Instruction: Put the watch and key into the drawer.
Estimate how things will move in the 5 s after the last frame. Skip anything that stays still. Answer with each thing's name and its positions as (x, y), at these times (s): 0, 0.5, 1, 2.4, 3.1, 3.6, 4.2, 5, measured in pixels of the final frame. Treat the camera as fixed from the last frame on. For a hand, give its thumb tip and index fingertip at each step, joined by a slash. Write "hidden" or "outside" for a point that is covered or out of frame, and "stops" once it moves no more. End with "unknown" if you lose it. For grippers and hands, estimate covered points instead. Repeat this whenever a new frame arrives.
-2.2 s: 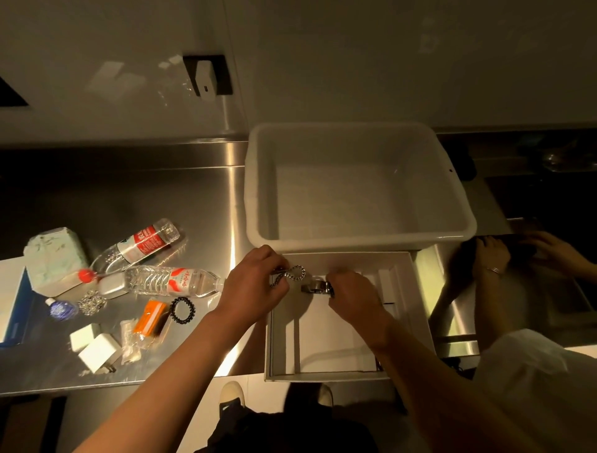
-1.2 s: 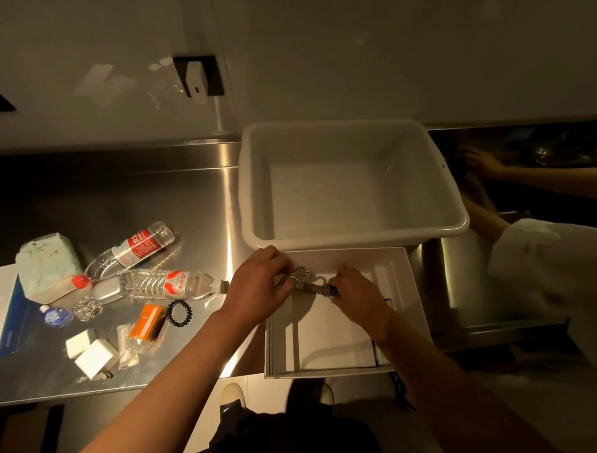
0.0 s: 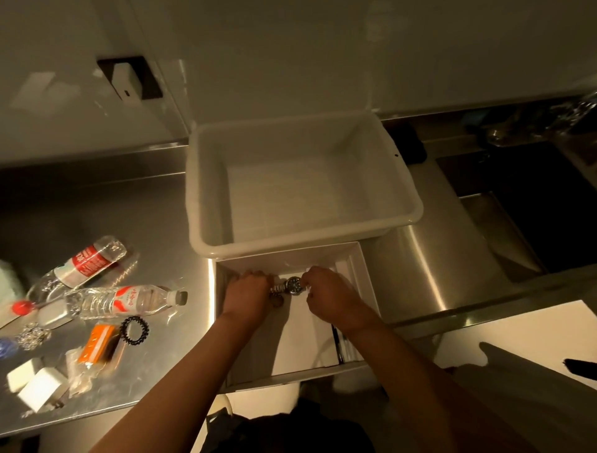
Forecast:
silver metal wristwatch: (291, 286) (273, 287) (289, 286) stops
silver key chain: (33, 337) (33, 337) (33, 337) hidden hidden (40, 302) (205, 265) (290, 301)
small blue and white item: (6, 348) (6, 348) (6, 348) outside outside (8, 307) (174, 268) (239, 286)
left hand: (280, 295)/(272, 287) (251, 282)/(256, 273) (123, 299)/(124, 285) outside outside (6, 319)/(1, 296) (176, 281)/(180, 260) (243, 297)/(249, 273)
right hand: (315, 292)/(303, 284) (287, 286)/(281, 278) (158, 285)/(149, 269) (12, 344)/(11, 335) (8, 340)/(12, 339) (24, 308)/(19, 306) (193, 269)/(189, 267) (290, 296)/(284, 294)

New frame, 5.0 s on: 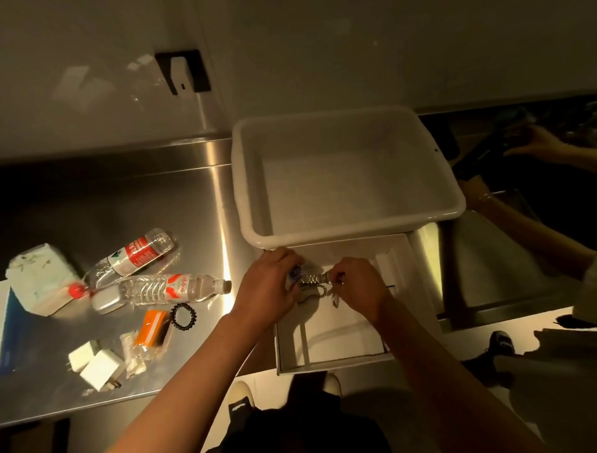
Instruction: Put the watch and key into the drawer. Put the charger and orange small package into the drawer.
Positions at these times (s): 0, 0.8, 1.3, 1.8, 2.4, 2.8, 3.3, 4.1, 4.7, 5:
silver key chain: (334, 290) (348, 292) (341, 298) stops
small blue and white item: (295, 274) (352, 271) (362, 281) (367, 269) stops
left hand: (298, 284)/(303, 262) (341, 293)/(358, 261) (345, 293)/(352, 268) (334, 285)/(345, 271) (332, 282)/(341, 263) (322, 266)/(326, 246) (191, 279)/(193, 261) (101, 377)/(82, 343) (102, 383)/(80, 344) (77, 380)/(76, 348)
right hand: (337, 285)/(331, 283) (353, 276)/(351, 279) (368, 280)/(370, 280) (373, 264)/(376, 261) (374, 272)/(372, 264) (356, 269)/(354, 249) (222, 264)/(216, 238) (106, 369)/(105, 343) (98, 370)/(92, 352) (99, 376)/(89, 355)

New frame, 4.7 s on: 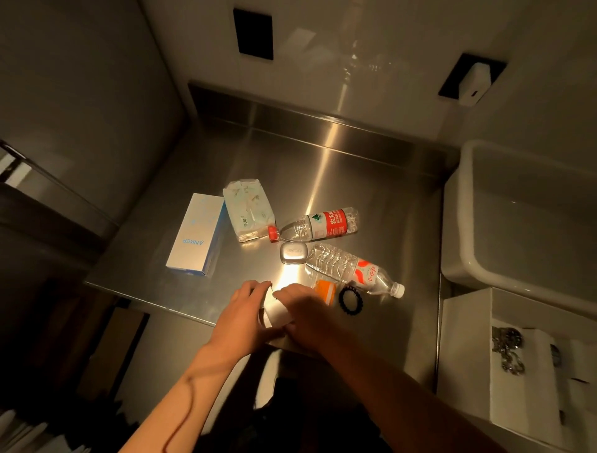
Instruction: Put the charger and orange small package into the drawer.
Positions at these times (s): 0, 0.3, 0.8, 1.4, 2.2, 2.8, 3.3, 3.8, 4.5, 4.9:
small white charger: hidden (265, 296) (263, 292) (375, 284) (542, 358) hidden hidden hidden hidden hidden
large white charger: (277, 311) (277, 313) (285, 309) (406, 280) (547, 360) (514, 381) (502, 376) (501, 378) (498, 360) (509, 363)
left hand: (289, 330)/(274, 285) (264, 315)/(268, 286) (266, 309)/(262, 279) (390, 302)/(388, 272) (542, 376)/(547, 355) (502, 366)/(505, 352) (499, 361)/(493, 345) (489, 352)/(490, 339) (499, 349)/(493, 343) (519, 358)/(525, 350)
right hand: (285, 316)/(279, 296) (281, 320)/(275, 297) (292, 325)/(288, 298) (403, 299)/(416, 265) (554, 385)/(568, 349) (520, 408)/(523, 371) (510, 394)/(512, 357) (509, 398)/(515, 364) (505, 376)/(511, 339) (535, 377)/(537, 338)

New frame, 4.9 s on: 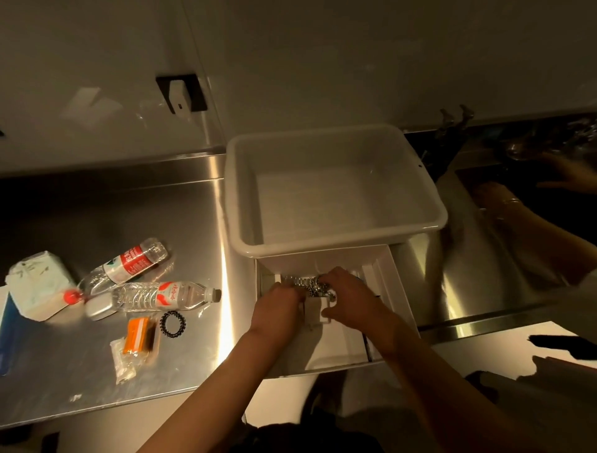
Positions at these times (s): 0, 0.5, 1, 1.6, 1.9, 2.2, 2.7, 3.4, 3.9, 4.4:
small orange package: (138, 334) (138, 334) (138, 334) (138, 334) (134, 333) (134, 336) (178, 271) (329, 309) (329, 334) (321, 343)
small clear white packet: (123, 361) (123, 361) hidden hidden hidden (108, 355) (142, 287) (296, 317) hidden hidden
left hand: (297, 306)/(305, 296) (240, 281)/(242, 264) (109, 331)/(108, 316) (119, 375)/(118, 341) (114, 371)/(118, 344) (109, 374)/(107, 337) (147, 305)/(139, 263) (294, 336)/(303, 294) (304, 339)/(314, 330) (308, 327)/(304, 320)
right hand: (323, 314)/(320, 280) (264, 290)/(259, 255) (134, 340)/(125, 303) (116, 343)/(118, 330) (115, 344)/(120, 326) (123, 346)/(117, 320) (164, 296)/(160, 245) (325, 330)/(327, 288) (315, 350)/(333, 322) (325, 344)/(332, 333)

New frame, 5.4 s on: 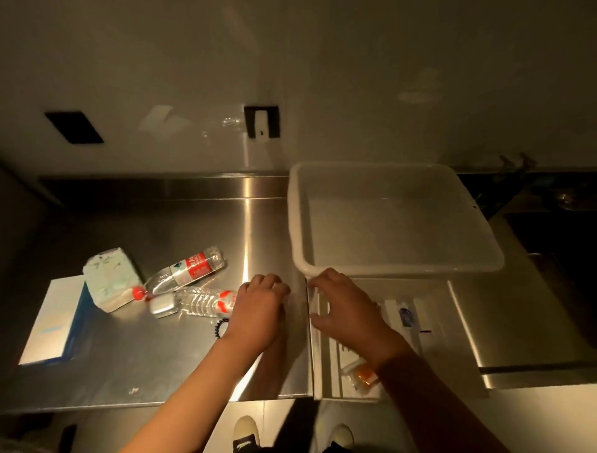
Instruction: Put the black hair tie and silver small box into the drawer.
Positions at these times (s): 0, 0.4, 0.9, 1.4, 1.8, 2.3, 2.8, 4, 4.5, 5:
black coiled hair tie: (222, 329) (222, 329) (222, 329) (223, 340) (224, 342) (209, 331) (290, 290) (381, 334) stops
small silver box: (164, 305) (164, 305) (164, 305) (168, 302) (162, 310) (151, 301) (249, 282) (357, 316) (396, 363) (399, 382)
left hand: (280, 306)/(291, 288) (190, 318)/(194, 302) (154, 325)/(153, 299) (163, 323)/(161, 295) (161, 326)/(156, 305) (159, 318)/(145, 295) (252, 300)/(245, 275) (352, 333)/(352, 305) (402, 381)/(393, 352) (384, 386)/(393, 372)
right hand: (309, 312)/(306, 284) (219, 337)/(213, 305) (209, 344)/(203, 318) (218, 334)/(213, 319) (219, 334)/(216, 317) (216, 322)/(210, 325) (291, 297)/(288, 293) (393, 340)/(393, 337) (410, 355)/(399, 346) (410, 359)/(401, 349)

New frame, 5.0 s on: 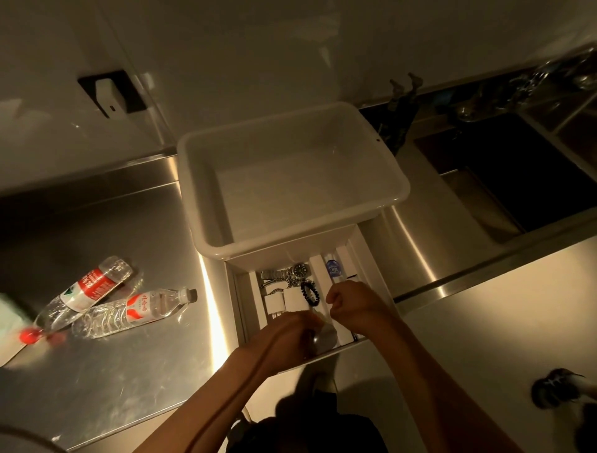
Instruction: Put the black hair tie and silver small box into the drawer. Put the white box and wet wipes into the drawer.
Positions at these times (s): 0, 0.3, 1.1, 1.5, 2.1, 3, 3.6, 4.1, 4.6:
white and blue Anker box: outside outside outside outside outside outside outside outside (117, 237)
pale green wet wipes pack: (11, 327) (11, 327) (11, 327) (11, 327) (11, 327) outside outside outside (170, 238)
left hand: (314, 344)/(322, 327) (311, 337)/(320, 324) (266, 301)/(274, 278) (150, 306)/(152, 288) outside outside outside outside (75, 297)/(31, 251)
right hand: (336, 309)/(326, 303) (330, 306)/(321, 301) (288, 291)/(281, 287) (196, 297)/(185, 287) (17, 359)/(2, 339) outside outside outside (151, 286)/(138, 209)

